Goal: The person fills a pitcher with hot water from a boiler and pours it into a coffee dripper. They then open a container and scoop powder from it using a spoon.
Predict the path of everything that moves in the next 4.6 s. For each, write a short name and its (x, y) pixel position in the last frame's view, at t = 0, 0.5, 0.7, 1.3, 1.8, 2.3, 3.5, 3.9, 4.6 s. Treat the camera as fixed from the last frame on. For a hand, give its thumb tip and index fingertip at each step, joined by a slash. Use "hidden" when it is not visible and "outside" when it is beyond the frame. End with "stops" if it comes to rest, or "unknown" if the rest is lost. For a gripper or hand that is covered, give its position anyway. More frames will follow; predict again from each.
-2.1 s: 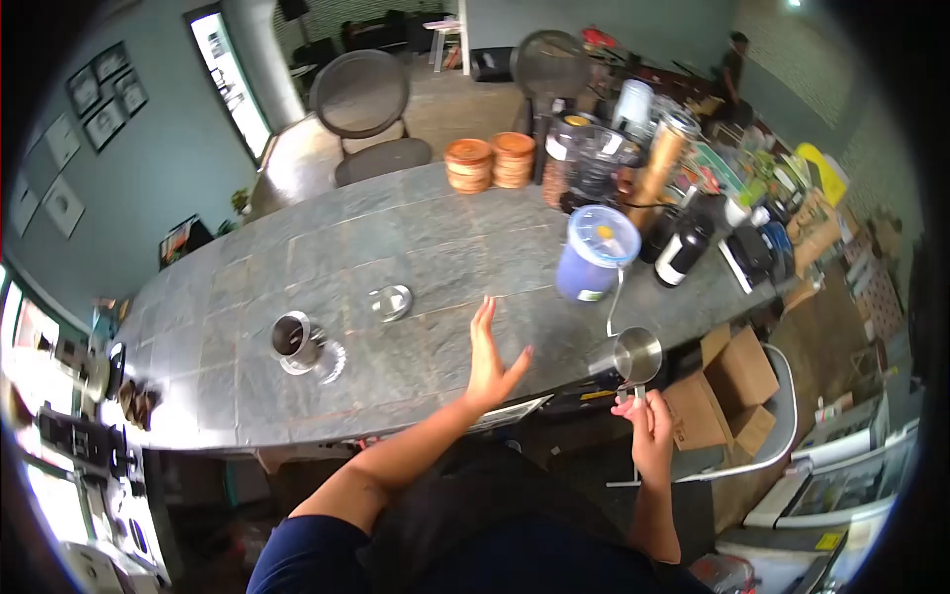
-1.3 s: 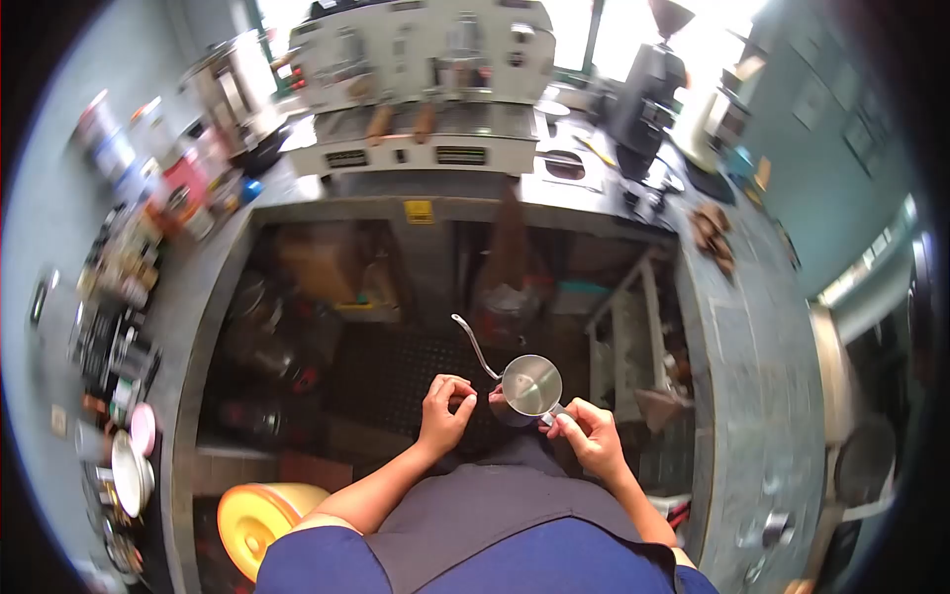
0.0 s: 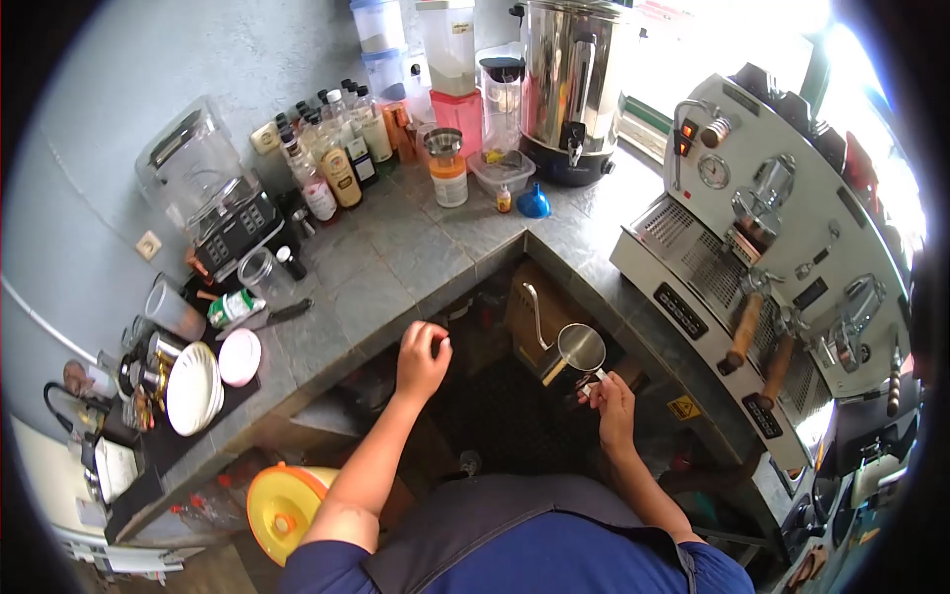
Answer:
steel gooseneck pitcher: (574, 353) (575, 254) (575, 228) (560, 206) (565, 197) (568, 196) hidden (568, 198) (567, 197)
small blue funnel: (534, 203) (532, 194) (524, 190) (525, 144) stops
left hand: (445, 341)/(441, 338) (542, 235)/(543, 212) (539, 237)/(534, 213) (529, 178)/(522, 182) (573, 125)/(575, 117) (572, 135)/(575, 125) (567, 143)/(575, 132) stops
right hand: (607, 374)/(596, 394) (596, 275)/(584, 288) (592, 248)/(582, 256) (584, 217)/(574, 225) (588, 201)/(582, 212) (589, 200)/(584, 210) unknown

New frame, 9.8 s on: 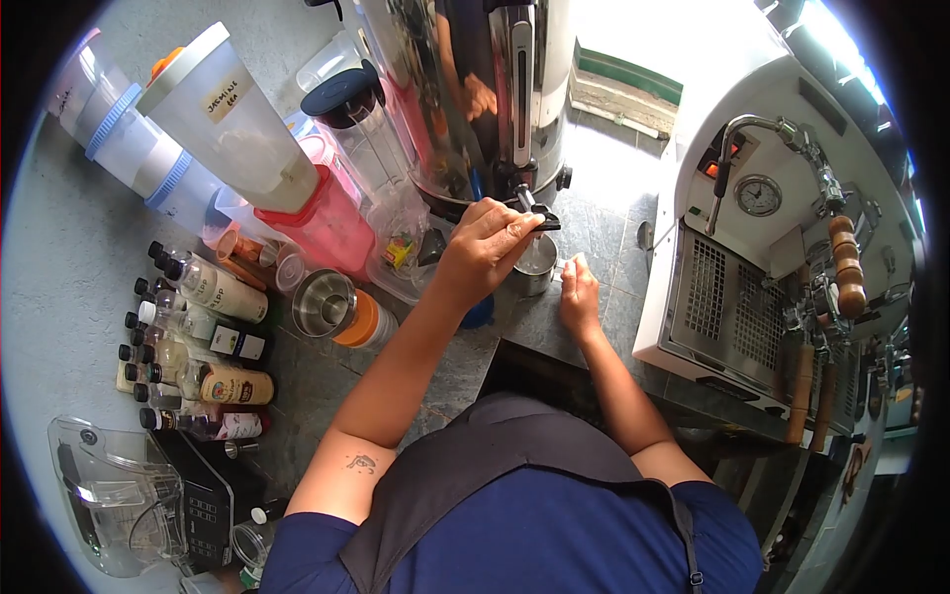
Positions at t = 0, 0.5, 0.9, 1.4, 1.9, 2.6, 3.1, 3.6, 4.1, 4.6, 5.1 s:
steel gooseneck pitcher: (533, 263) (532, 261) (531, 260) (536, 272) (571, 340) (693, 545) outside outside hidden hidden hidden
black boiler tap lever: (543, 223) (542, 211) (535, 193) (535, 193) (535, 193) (535, 193) hidden hidden hidden hidden hidden
left hand: (532, 237)/(539, 218) (533, 220)/(541, 202) (510, 222)/(507, 198) (477, 289)/(482, 272) (482, 350)/(495, 336) (669, 558)/(684, 559) outside outside unknown
right hand: (568, 261)/(566, 270) (570, 261)/(567, 270) (567, 261)/(560, 271) (571, 275)/(563, 283) (610, 349)/(599, 358) (708, 571)/(694, 571) outside outside unknown

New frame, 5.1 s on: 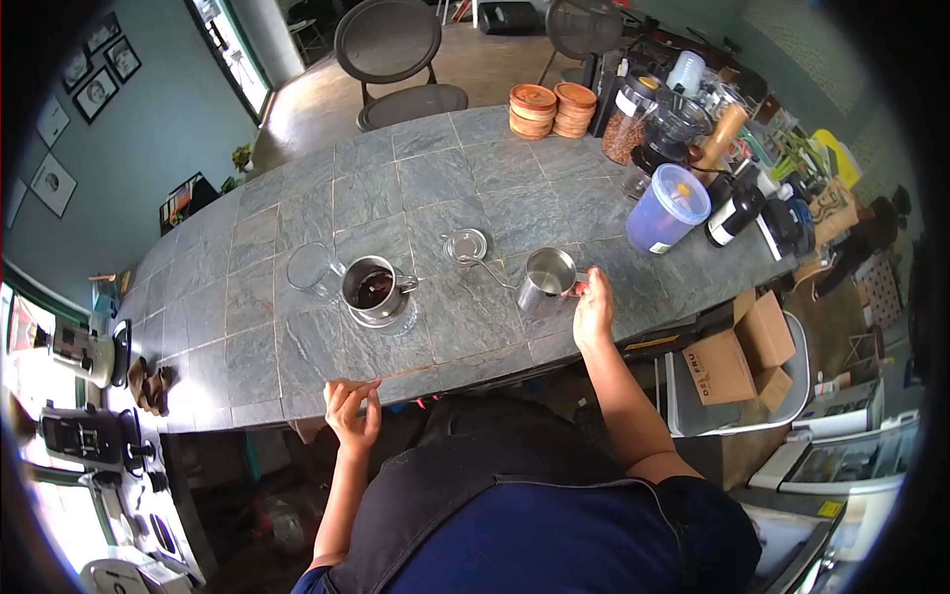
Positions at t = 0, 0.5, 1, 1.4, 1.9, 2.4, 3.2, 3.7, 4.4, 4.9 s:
steel gooseneck pitcher: (546, 279) (540, 276) (534, 278) (525, 281) (525, 286) (519, 290) (490, 324) (487, 326) (494, 323) (504, 336)
left hand: (370, 391)/(376, 384) (399, 381)/(404, 375) (405, 367)/(410, 361) (384, 367)/(387, 359) (345, 370)/(348, 365) (340, 373)/(344, 366) (342, 362)/(347, 356) (343, 358)/(347, 347) stops
right hand: (597, 270)/(586, 270) (585, 266)/(581, 282) (571, 279)/(567, 297) (566, 284)/(558, 296) (563, 288)/(555, 310) (560, 296)/(546, 318) (543, 309)/(528, 332) (536, 311)/(526, 342) (543, 307)/(533, 334) (556, 326)/(541, 345)

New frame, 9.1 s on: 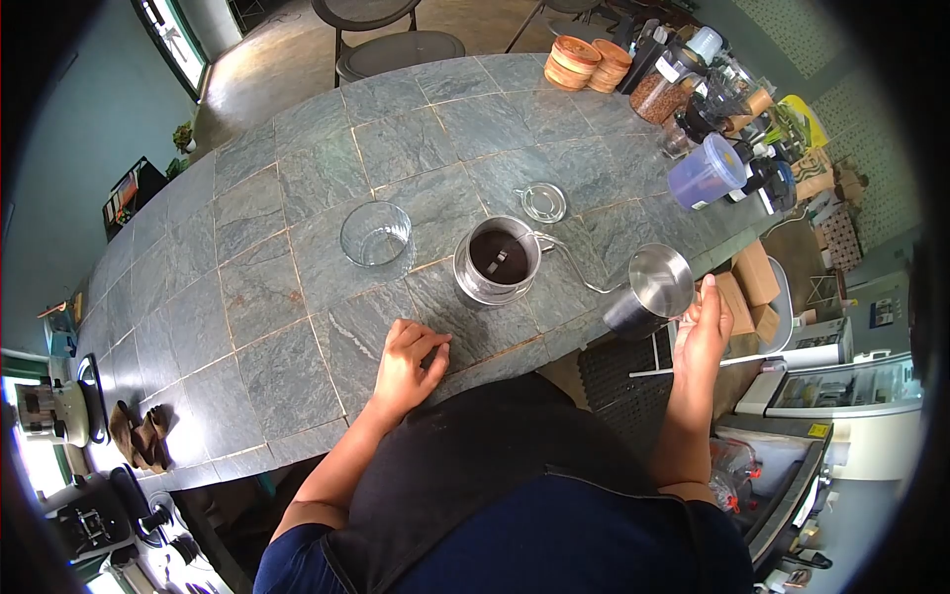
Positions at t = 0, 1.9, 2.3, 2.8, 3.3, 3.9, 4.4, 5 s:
left hand: (443, 349)/(447, 339) (443, 348)/(447, 340) (443, 350)/(447, 338) (474, 319)/(440, 246) (490, 309)/(448, 199) (505, 312)/(431, 230) (518, 305)/(430, 229) (496, 307)/(431, 222)
right hand: (712, 275)/(696, 293) (709, 278)/(693, 302) (712, 275)/(695, 295) (709, 279)/(692, 297) (706, 277)/(690, 296) (705, 281)/(693, 306) (698, 281)/(685, 310) (694, 268)/(682, 297)

